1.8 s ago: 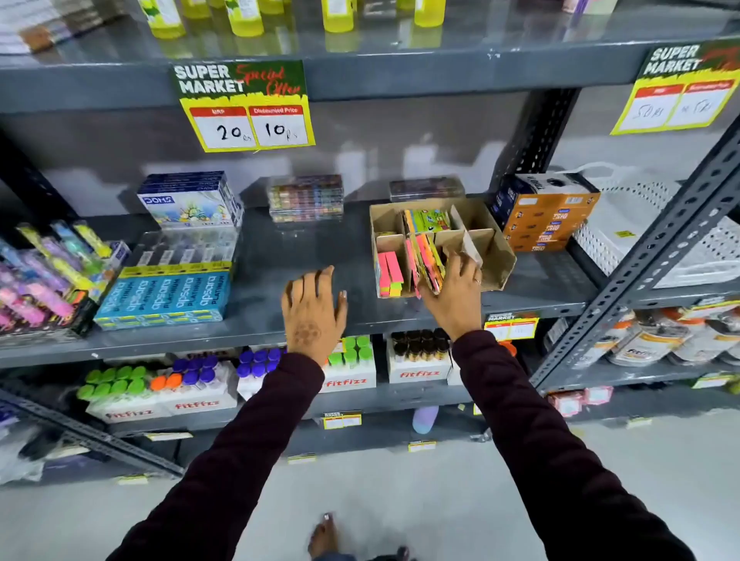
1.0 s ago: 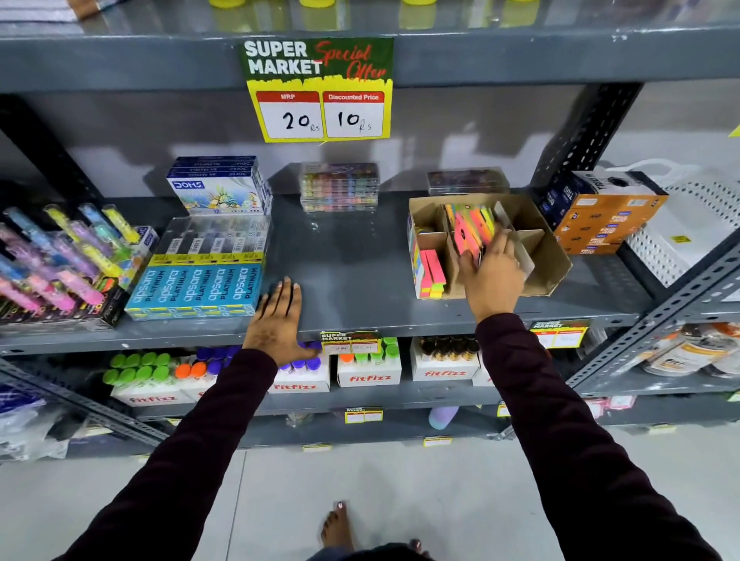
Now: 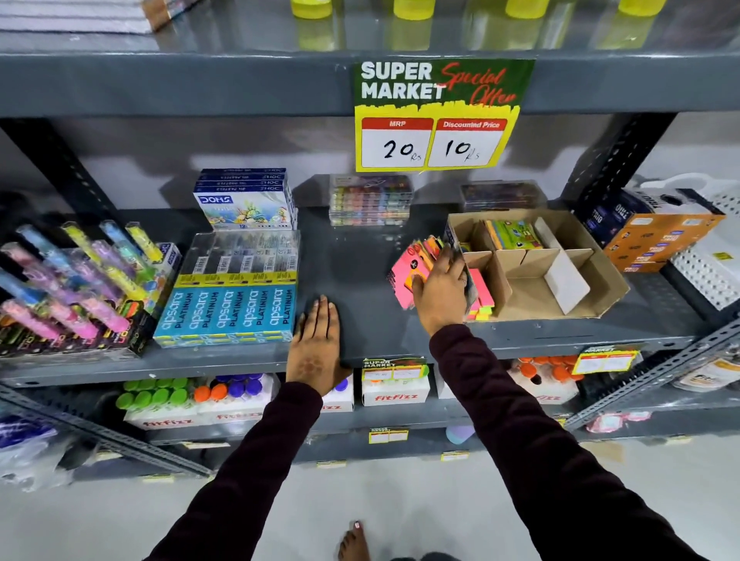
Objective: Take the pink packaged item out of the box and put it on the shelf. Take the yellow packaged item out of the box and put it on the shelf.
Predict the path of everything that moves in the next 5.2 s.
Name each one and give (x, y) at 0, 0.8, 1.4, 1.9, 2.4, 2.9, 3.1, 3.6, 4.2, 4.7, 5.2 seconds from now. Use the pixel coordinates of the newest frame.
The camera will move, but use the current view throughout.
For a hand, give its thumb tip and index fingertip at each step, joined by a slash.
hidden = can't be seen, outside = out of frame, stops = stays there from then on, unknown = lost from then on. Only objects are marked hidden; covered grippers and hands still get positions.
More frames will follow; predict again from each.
pink sticky note pack: (409, 272) (376, 261) (344, 253) stops
orange sticky note pack: hidden (441, 270) (420, 267) (420, 267) (394, 286) (400, 286) (402, 285) (381, 224) (393, 236) stops
yellow sticky note pack: hidden hidden hidden hidden hidden hidden hidden (403, 299) (396, 304) (372, 317) (382, 316)
right hand: (419, 274)/(449, 249) (375, 290)/(397, 254) (352, 277)/(359, 256) (369, 284)/(374, 261) (395, 283)/(393, 260) (396, 274)/(390, 260) (397, 271)/(393, 258) (394, 220)/(391, 217) (398, 318)/(397, 275) (365, 339)/(368, 308) (392, 276)/(405, 252)

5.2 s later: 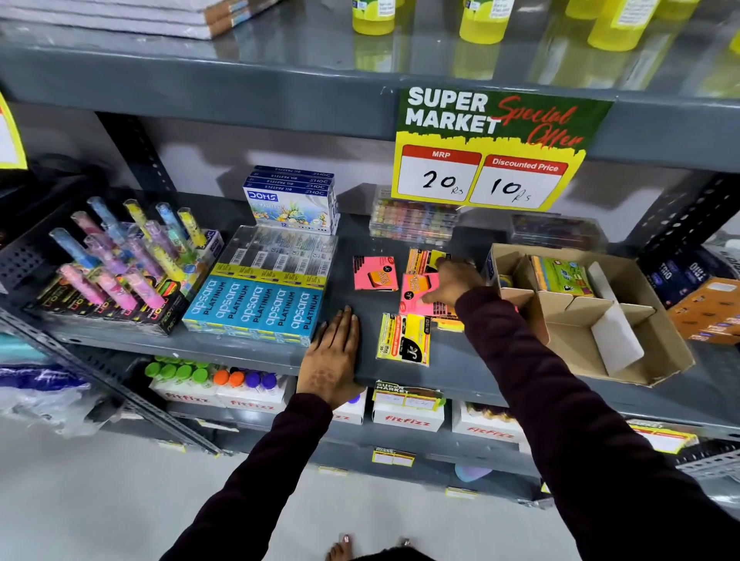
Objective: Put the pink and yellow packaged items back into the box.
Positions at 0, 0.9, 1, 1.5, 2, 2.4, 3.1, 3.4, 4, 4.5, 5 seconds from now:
pink sticky note pack: (421, 294) (374, 264) (372, 268) stops
orange sticky note pack: hidden hidden hidden hidden (449, 302) (441, 287) (424, 260) (423, 261) (426, 266) stops
yellow sticky note pack: (450, 324) (450, 324) (450, 324) (450, 324) (450, 324) (450, 324) (450, 324) (450, 324) (450, 324) (453, 310) (395, 334)
right hand: (422, 298)/(440, 276) (370, 282)/(374, 250) (370, 293)/(372, 252) (376, 288)/(364, 248) (444, 320)/(441, 278) (438, 310)/(447, 277) (415, 276)/(423, 244) (416, 278)/(422, 244) (419, 283)/(428, 236) (444, 323)/(453, 292) (394, 354)/(405, 316)

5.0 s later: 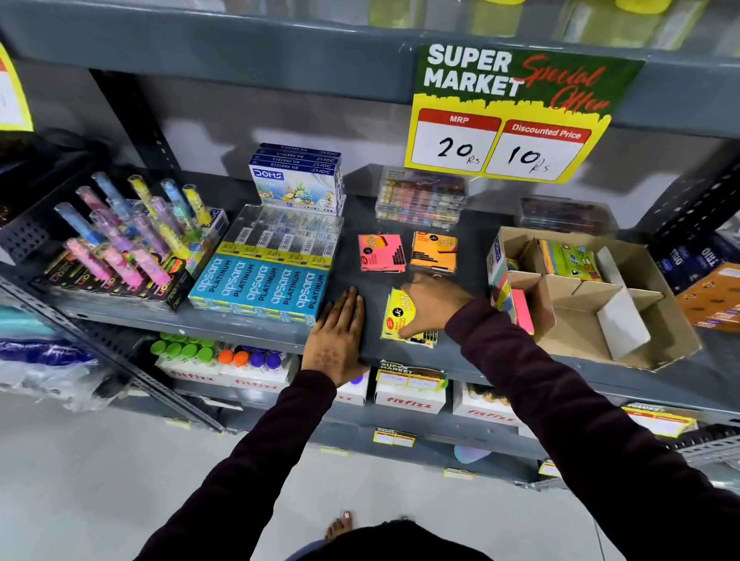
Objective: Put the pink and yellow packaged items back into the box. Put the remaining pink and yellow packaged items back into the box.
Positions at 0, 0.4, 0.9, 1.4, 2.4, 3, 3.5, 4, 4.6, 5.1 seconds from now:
pink sticky note pack: (382, 252) (382, 252) (382, 252) (382, 252) (373, 251) (404, 242) (576, 301) (556, 329) (567, 327) (567, 327)
yellow sticky note pack: (401, 312) (401, 316) (516, 271) (570, 318) (567, 329) (567, 329) (567, 329) hidden hidden hidden
left hand: (370, 366)/(356, 299) (372, 366)/(356, 300) (366, 365)/(356, 299) (369, 370)/(356, 300) (357, 346)/(356, 300) (368, 363)/(357, 300) (364, 369)/(355, 302) (352, 364)/(355, 306) (350, 358)/(354, 308) (350, 356)/(352, 306)
right hand: (398, 335)/(409, 297) (396, 345)/(405, 295) (497, 288)/(538, 289) (556, 306)/(586, 320) (366, 252)/(398, 239) (384, 264)/(424, 247) (553, 309)/(583, 312) (558, 300)/(569, 293) (412, 260)/(452, 240) (423, 285)/(461, 266)

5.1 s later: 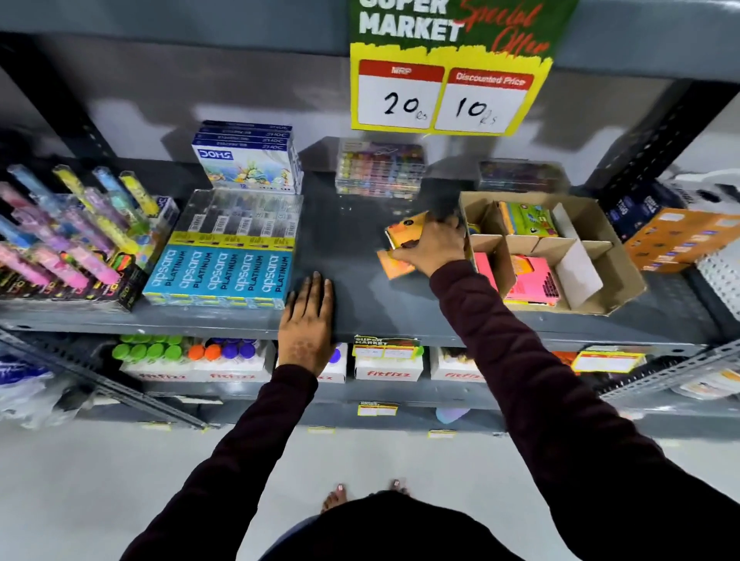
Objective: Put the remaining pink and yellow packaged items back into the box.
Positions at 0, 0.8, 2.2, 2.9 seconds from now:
orange sticky note pack: (407, 232) (386, 263) (549, 254) (534, 268)
right hand: (392, 256)/(429, 234) (368, 286)/(413, 258) (521, 267)/(561, 264) (520, 281)/(535, 263)

